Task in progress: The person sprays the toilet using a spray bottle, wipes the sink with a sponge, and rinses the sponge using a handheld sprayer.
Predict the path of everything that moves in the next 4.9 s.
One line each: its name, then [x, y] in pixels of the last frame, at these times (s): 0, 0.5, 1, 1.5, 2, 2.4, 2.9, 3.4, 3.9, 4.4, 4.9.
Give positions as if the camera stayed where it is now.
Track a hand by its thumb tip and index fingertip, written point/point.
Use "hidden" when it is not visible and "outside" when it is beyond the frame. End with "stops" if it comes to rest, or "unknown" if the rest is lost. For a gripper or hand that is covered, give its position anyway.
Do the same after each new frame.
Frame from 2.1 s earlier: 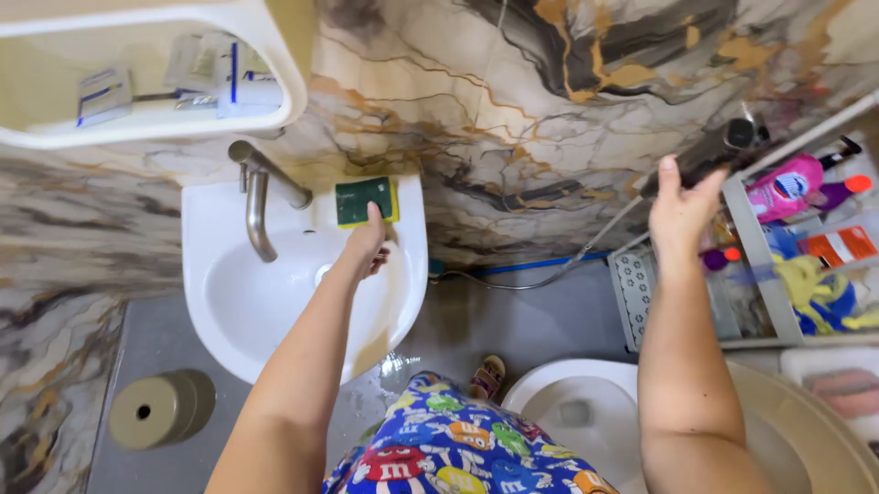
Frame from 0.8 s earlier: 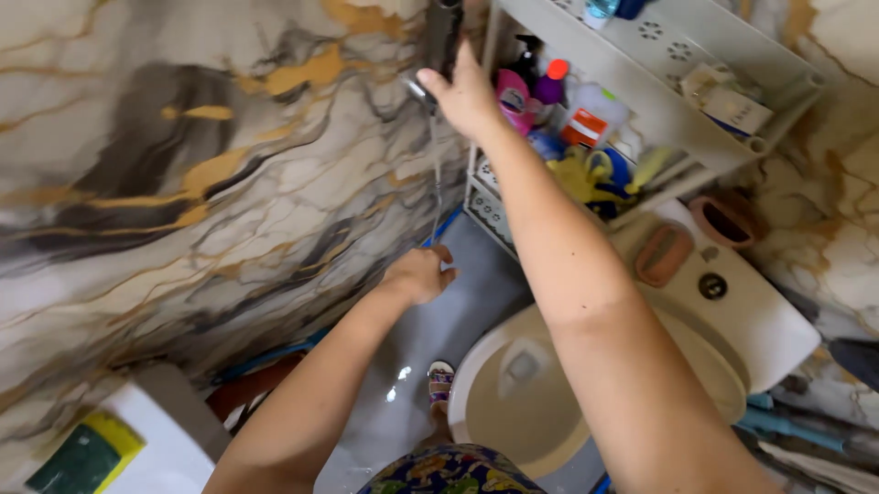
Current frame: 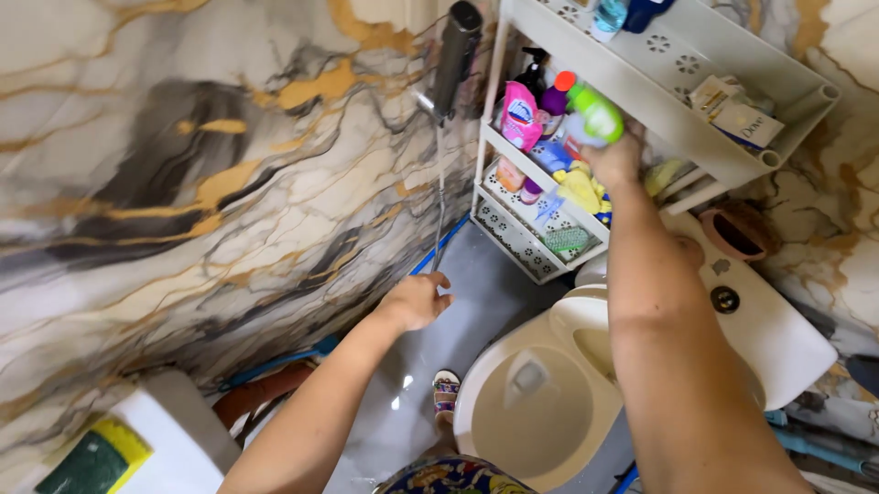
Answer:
spray bottle with green trigger: [588, 130] [485, 336] [358, 409] [294, 453] outside outside outside outside outside outside outside
green and yellow sponge: [93, 461] [93, 461] [93, 461] [93, 461] [93, 461] [93, 461] [93, 461] [93, 461] [93, 461] [143, 421] [131, 414]
left hand: [450, 299]/[444, 285] [369, 433]/[368, 409] outside outside outside outside outside outside outside/[188, 491] [132, 418]/[124, 417] [136, 392]/[142, 388]
right hand: [584, 147]/[606, 116] [519, 316]/[528, 268] [398, 386]/[399, 361] [322, 429]/[328, 402] outside outside outside outside outside outside outside

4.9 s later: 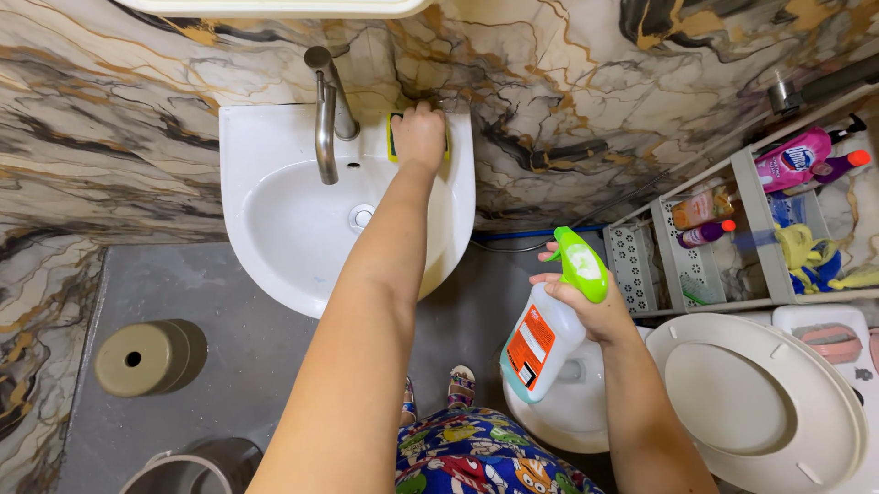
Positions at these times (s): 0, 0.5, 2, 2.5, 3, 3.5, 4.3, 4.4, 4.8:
spray bottle with green trigger: [551, 325] [577, 323] [559, 311] [458, 309] [429, 316] [436, 324] [441, 329] [440, 325] [462, 275]
left hand: [431, 125]/[434, 126] [535, 202]/[540, 194] [503, 264]/[534, 236] [316, 154]/[307, 149] [318, 88]/[324, 92] [354, 91]/[329, 96] [334, 69]/[329, 85] [345, 80]/[306, 64] [437, 188]/[448, 186]
right hand: [552, 289]/[551, 247] [587, 286]/[589, 243] [550, 283]/[556, 231] [434, 279]/[428, 228] [393, 281]/[391, 241] [399, 290]/[398, 254] [407, 292]/[403, 249] [410, 285]/[407, 250] [431, 214]/[433, 197]

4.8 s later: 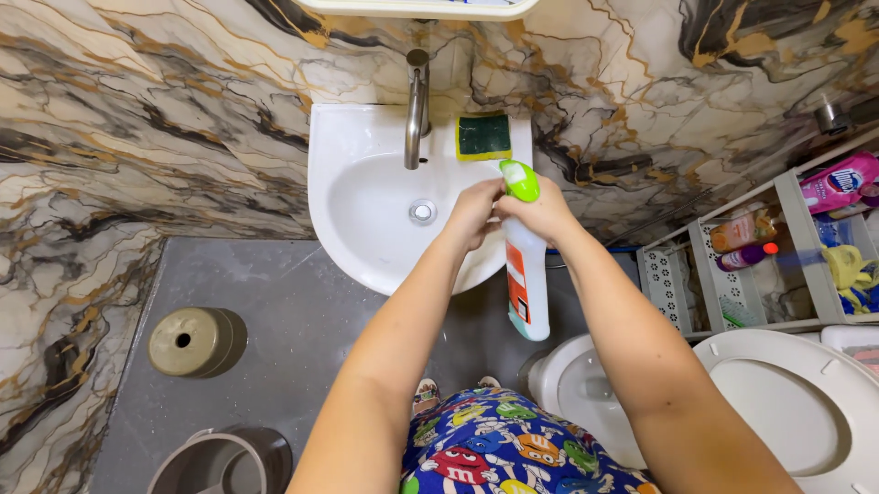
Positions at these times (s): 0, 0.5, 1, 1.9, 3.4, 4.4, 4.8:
spray bottle with green trigger: [525, 261] [488, 261] [449, 293] [439, 296] [460, 324] [586, 449] outside
left hand: [502, 184]/[509, 183] [463, 202]/[466, 190] [479, 310]/[446, 282] [472, 321]/[432, 289] [503, 339]/[449, 325] [551, 480]/[574, 408] [663, 480]/[688, 440]
right hand: [501, 204]/[501, 190] [468, 207]/[462, 184] [407, 249]/[408, 237] [400, 249]/[403, 233] [412, 296]/[412, 285] [618, 429]/[642, 417] outside

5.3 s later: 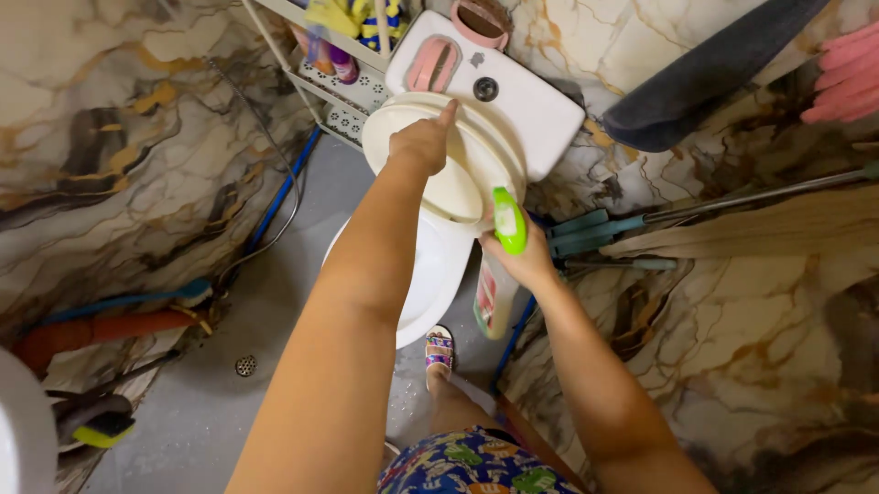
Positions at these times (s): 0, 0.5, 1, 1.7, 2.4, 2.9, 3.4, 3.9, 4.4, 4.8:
spray bottle with green trigger: [499, 274] [544, 278] [361, 240] [214, 259] [281, 236] [355, 261] [363, 277] [347, 294] [297, 389] [275, 429]
handheld bidet sprayer: hidden hidden hidden outside [651, 150] [604, 152] [578, 124] [487, 203] [456, 305] [459, 329]
cream toilet lid: [446, 158] [445, 159] [448, 180] stops
left hand: [428, 155]/[452, 101] [432, 157]/[440, 93] [403, 282]/[365, 218] [248, 283]/[197, 236] [307, 275]/[273, 210] [386, 309]/[351, 232] [394, 325]/[359, 249] [387, 337]/[346, 274] [339, 427]/[297, 366] [314, 473]/[271, 403]
right hand: [484, 237]/[495, 211] [536, 250]/[543, 218] [325, 237]/[327, 182] outside [652, 119]/[628, 138] [593, 106]/[589, 136] [567, 81]/[565, 124] [454, 191]/[472, 214] [428, 290]/[440, 310] [433, 314]/[441, 327]

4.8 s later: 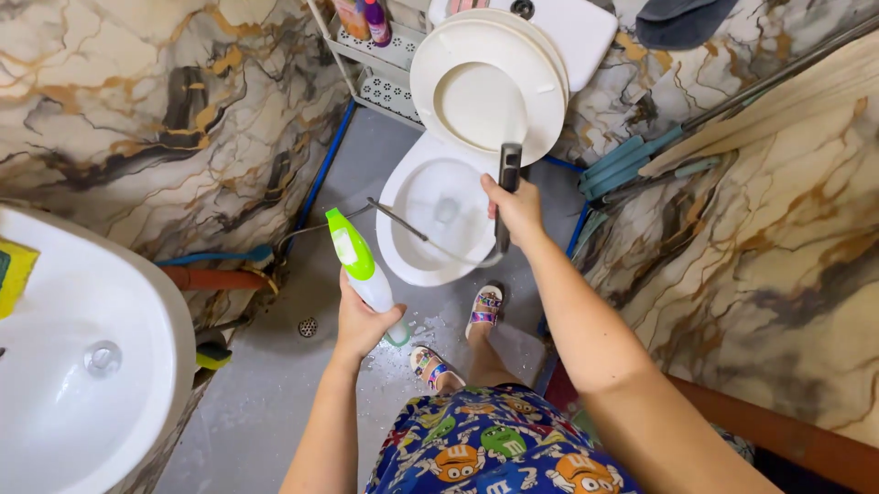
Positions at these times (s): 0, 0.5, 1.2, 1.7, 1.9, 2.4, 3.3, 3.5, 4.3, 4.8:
spray bottle with green trigger: [365, 276] [367, 318] [310, 370] [300, 338] [288, 315] [247, 205] [259, 60] [262, 60] outside [557, 68]
handheld bidet sprayer: [507, 192] [572, 287] [424, 328] [427, 287] [417, 264] outside outside outside outside outside
cream toilet lid: [485, 96] [485, 96] [485, 96] [485, 96] [485, 96] [485, 96] [485, 96] [485, 96] [485, 96] [446, 90]
cream toilet seat: [482, 102] [482, 102] [482, 102] [482, 102] [482, 102] [482, 102] [482, 102] [482, 102] [482, 102] [444, 101]
left hand: [402, 308]/[359, 259] [399, 351]/[357, 296] [352, 394]/[306, 355] [339, 360]/[291, 320] [331, 337]/[283, 299] [295, 220]/[236, 190] [299, 72]/[234, 54] [301, 69]/[237, 51] [536, 14]/outside [465, 74]/[441, 67]
right hand: [483, 179]/[491, 195] [566, 250]/[566, 267] [422, 284]/[429, 305] [433, 241]/[441, 255] [418, 225]/[427, 240] [237, 20]/[246, 12] outside outside outside [533, 22]/[531, 11]

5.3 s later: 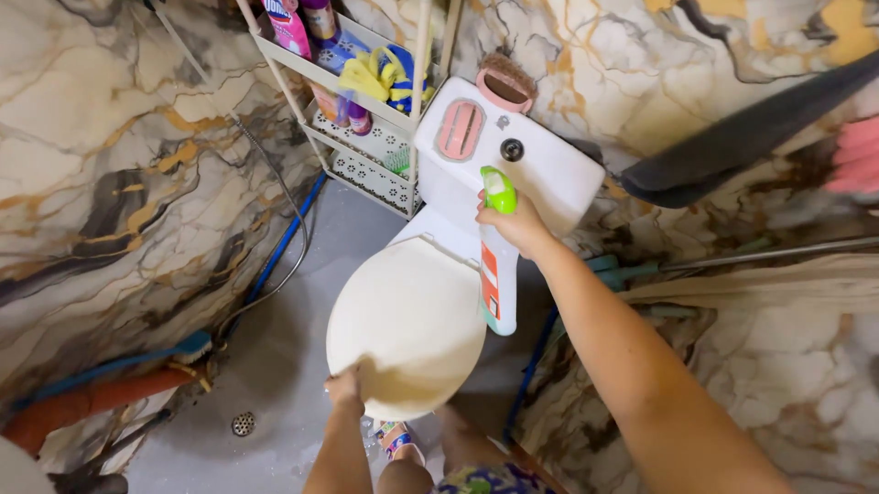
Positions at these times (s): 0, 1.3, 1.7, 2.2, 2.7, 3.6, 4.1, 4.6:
spray bottle with green trigger: [497, 257] [488, 335] [557, 348] [500, 374] [484, 388] [504, 448] [462, 466] [484, 434]
cream toilet lid: [407, 329] [416, 334] [416, 334] [416, 334] [402, 344] [424, 352] [422, 340] [428, 331]
left hand: [359, 361]/[333, 373] [486, 379]/[470, 340] [532, 405]/[504, 338] [458, 406]/[433, 375] [344, 401]/[332, 407] [329, 365]/[362, 370] [331, 347]/[368, 355] [332, 344]/[368, 346]
right hand: [480, 218]/[480, 198] [487, 301]/[496, 283] [574, 322]/[584, 300] [487, 341]/[488, 322] [467, 349]/[472, 332] [472, 406]/[471, 378] [427, 423]/[421, 384] [456, 398]/[452, 372]

